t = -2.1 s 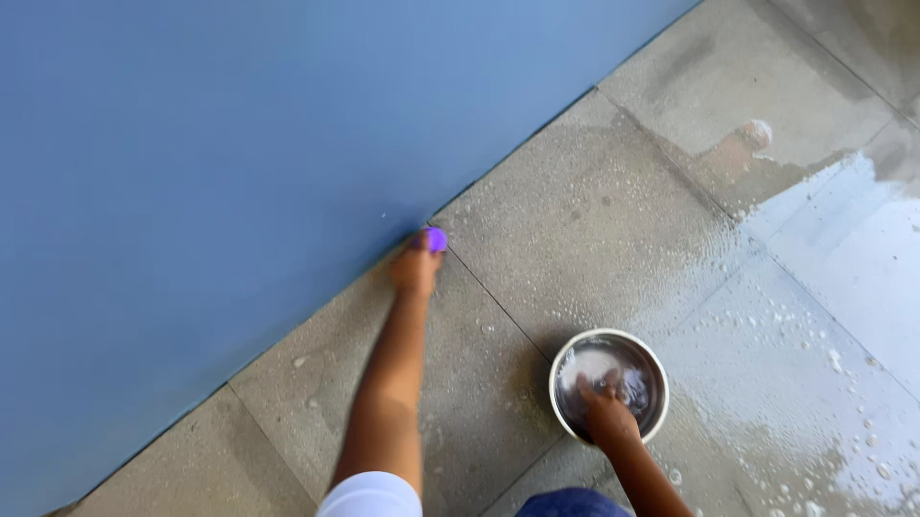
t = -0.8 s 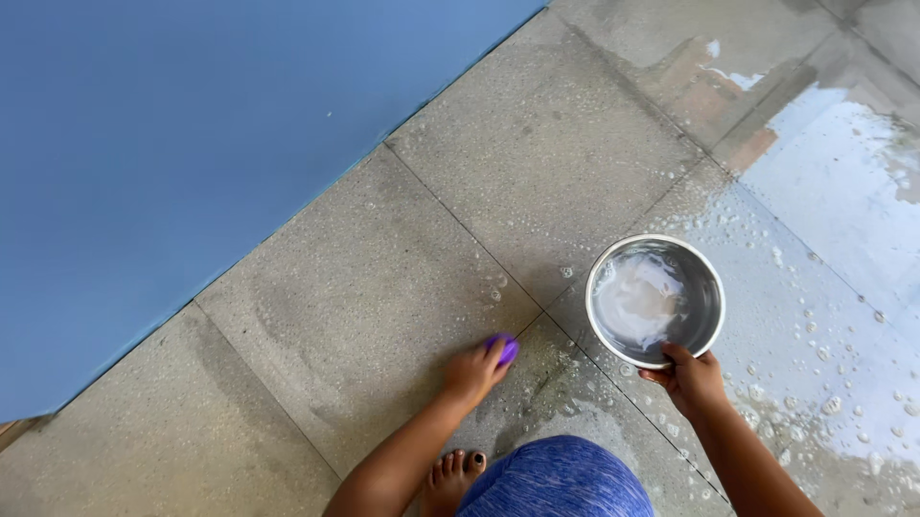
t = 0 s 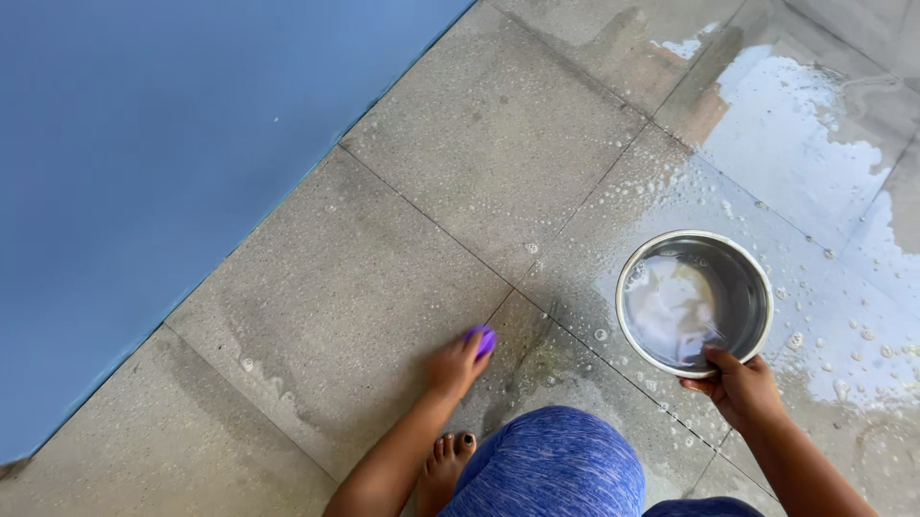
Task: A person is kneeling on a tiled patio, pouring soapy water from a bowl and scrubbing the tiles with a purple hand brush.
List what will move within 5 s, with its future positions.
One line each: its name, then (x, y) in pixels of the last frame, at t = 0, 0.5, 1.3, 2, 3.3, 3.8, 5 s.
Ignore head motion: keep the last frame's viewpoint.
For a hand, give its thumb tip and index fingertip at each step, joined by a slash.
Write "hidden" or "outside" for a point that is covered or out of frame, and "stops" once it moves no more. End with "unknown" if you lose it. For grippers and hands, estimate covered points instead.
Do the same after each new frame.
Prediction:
purple hand brush: (479, 342) (288, 414) (224, 361) (355, 183) (377, 284) (436, 242) (256, 240)
stainless steel bowl: (694, 303) (741, 324) (693, 281) (641, 257) (463, 272) (544, 257) (609, 270)
left hand: (484, 357)/(481, 333) (309, 405)/(282, 391) (247, 357)/(224, 356) (368, 190)/(366, 169) (392, 296)/(383, 295) (437, 255)/(443, 256) (256, 251)/(268, 248)
right hand: (707, 360)/(713, 358) (752, 382)/(754, 385) (696, 332)/(701, 334) (650, 300)/(655, 302) (501, 309)/(511, 286) (564, 306)/(571, 292) (625, 319)/(629, 308)

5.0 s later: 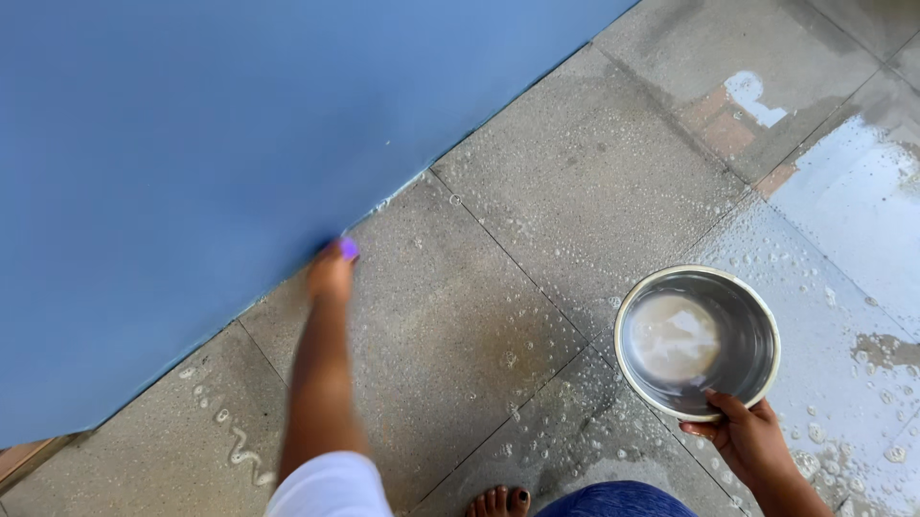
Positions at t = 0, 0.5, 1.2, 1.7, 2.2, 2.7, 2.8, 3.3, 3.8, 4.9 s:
purple hand brush: (344, 251) (457, 428) (325, 326) (405, 196) (391, 415) (444, 332) (403, 392) (464, 466) outside (608, 402)
stainless steel bowl: (697, 343) (694, 340) (727, 351) (732, 353) (771, 384) (825, 428) (840, 433) outside outside outside
left hand: (341, 262)/(353, 260) (474, 462)/(464, 445) (339, 327)/(331, 328) (414, 207)/(417, 206) (391, 416)/(395, 414) (464, 345)/(450, 324) (424, 390)/(395, 372) (477, 488)/(455, 454) outside (626, 423)/(611, 406)
right hand: (711, 400)/(713, 388) (709, 398)/(711, 383) (737, 415)/(736, 402) (738, 413)/(736, 397) (774, 444)/(775, 431) (840, 501)/(832, 488) (855, 509)/(847, 502) outside outside outside

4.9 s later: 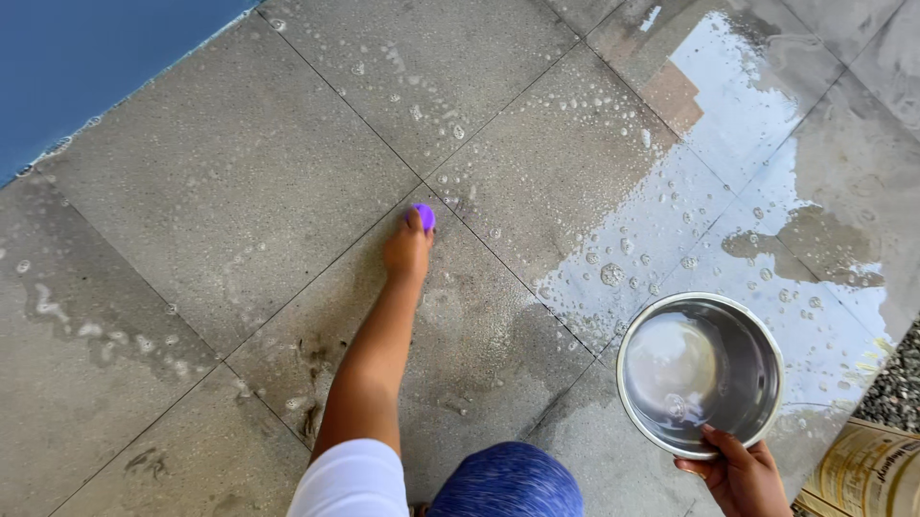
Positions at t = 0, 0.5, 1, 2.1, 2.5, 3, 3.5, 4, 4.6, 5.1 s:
purple hand brush: (421, 218) (422, 210) (463, 226) (431, 423) (342, 301) (406, 383) (384, 389) (271, 346) (311, 344) (312, 347)
stainless steel bowl: (700, 376) (690, 364) (683, 340) (657, 340) (670, 334) (660, 337) (637, 341) (644, 335) (631, 336) (637, 340)
left hand: (440, 239)/(423, 221) (435, 231)/(418, 220) (477, 246)/(459, 259) (433, 421)/(440, 428) (360, 323)/(348, 314) (408, 391)/(406, 383) (392, 394)/(385, 381) (303, 352)/(298, 356) (313, 356)/(319, 372) (333, 363)/(327, 360)
right hand: (707, 437)/(702, 423) (697, 427)/(693, 411) (692, 405)/(692, 389) (674, 403)/(671, 386) (687, 402)/(682, 384) (680, 403)/(674, 382) (662, 406)/(659, 383) (664, 404)/(658, 380) (653, 409)/(648, 387) (657, 410)/(650, 384)

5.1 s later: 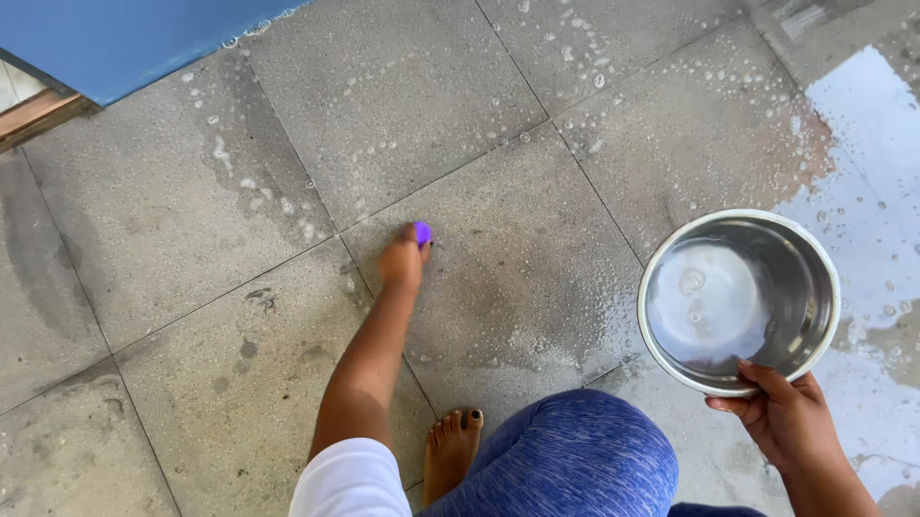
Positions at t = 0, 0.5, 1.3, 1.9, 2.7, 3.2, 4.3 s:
purple hand brush: (418, 236) (462, 268) (483, 261) (506, 282) (532, 330) (444, 318) (493, 331)
stainless steel bowl: (739, 303) (730, 307) (717, 308) (716, 316) (691, 310) (720, 319) (720, 307)
left hand: (431, 255)/(427, 252) (461, 270)/(465, 293) (487, 263)/(483, 263) (507, 287)/(500, 279) (537, 346)/(536, 321) (448, 317)/(451, 324) (502, 346)/(505, 324)
right hand: (745, 375)/(741, 352) (736, 376)/(735, 358) (727, 376)/(727, 360) (725, 382)/(720, 367) (703, 374)/(700, 358) (726, 388)/(726, 373) (722, 374)/(720, 363)

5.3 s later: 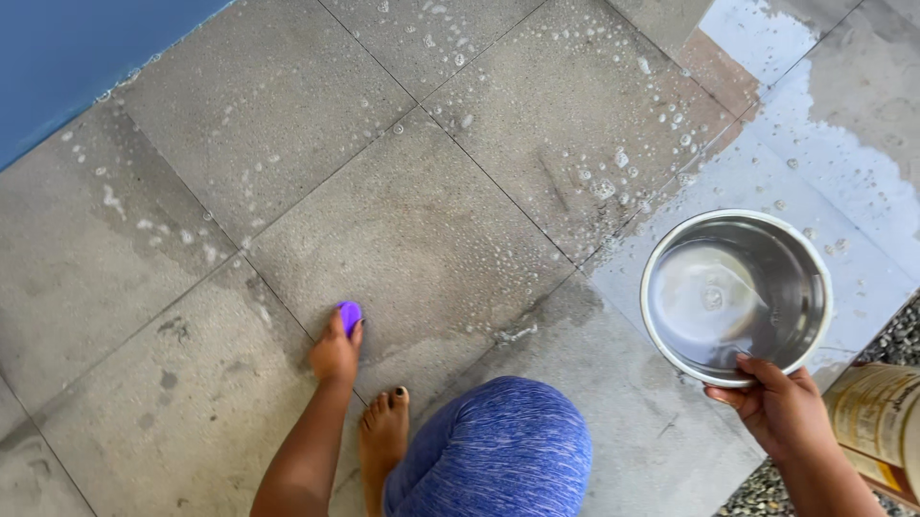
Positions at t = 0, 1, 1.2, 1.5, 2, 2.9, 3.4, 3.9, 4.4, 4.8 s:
purple hand brush: (348, 319) (547, 346) (582, 307) (494, 251) (534, 357) (562, 328) (389, 352) (524, 230) (466, 357) (454, 199)
stainless steel bowl: (736, 299) (782, 320) (789, 343) (808, 348) (788, 337) (768, 360) (766, 372) (772, 361) (762, 348) (808, 321)
left hand: (365, 322)/(338, 307) (563, 370)/(555, 343) (587, 330)/(589, 299) (508, 271)/(497, 240) (541, 376)/(544, 353) (568, 346)/(567, 322) (405, 360)/(390, 338) (527, 245)/(513, 227) (474, 367)/(475, 346) (465, 208)/(451, 217)
right hand: (744, 370)/(743, 361) (798, 398)/(799, 375) (798, 416)/(802, 398) (804, 422)/(815, 402) (789, 410)/(794, 397) (778, 430)/(778, 410) (779, 441)/(780, 417) (779, 433)/(779, 414) (761, 417)/(770, 398) (799, 402)/(807, 391)

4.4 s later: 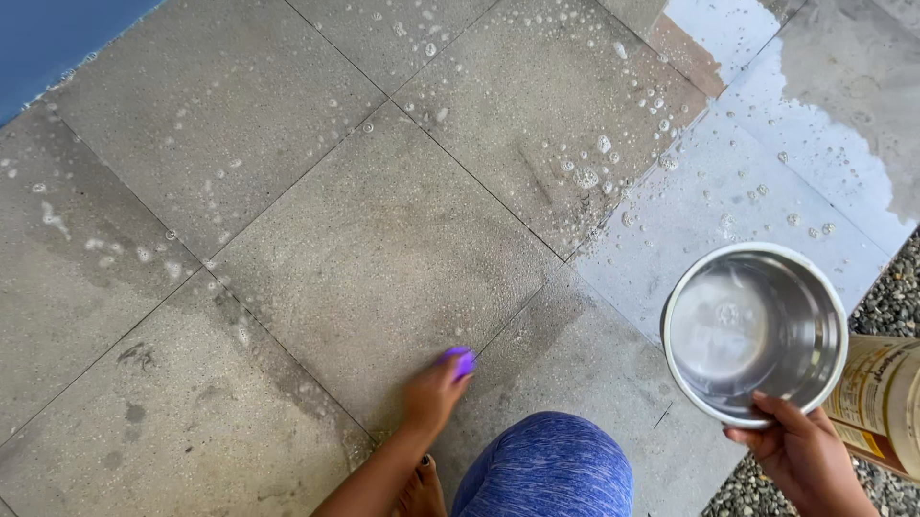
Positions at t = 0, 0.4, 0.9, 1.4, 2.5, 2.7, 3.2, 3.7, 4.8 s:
purple hand brush: (457, 365) (434, 199) (489, 369) (349, 299) (514, 284) (591, 290) (569, 178) (606, 172) (632, 188)
stainless steel bowl: (755, 336) (801, 308) (825, 296) (812, 308) (822, 301) (798, 292) (731, 298) (718, 288) (703, 285)
left hand: (466, 375)/(466, 353) (446, 209)/(432, 219) (496, 387)/(494, 361) (372, 300)/(342, 293) (530, 305)/(506, 289) (603, 316)/(584, 294) (588, 204)/(563, 196) (617, 195)/(593, 189) (643, 207)/(617, 201)
right hand: (758, 407)/(765, 386) (796, 391)/(802, 378) (825, 370)/(808, 363) (809, 387)/(815, 369) (837, 359)/(836, 343) (806, 347)/(808, 336) (739, 338)/(746, 335) (744, 324)/(779, 311) (734, 317)/(770, 287)

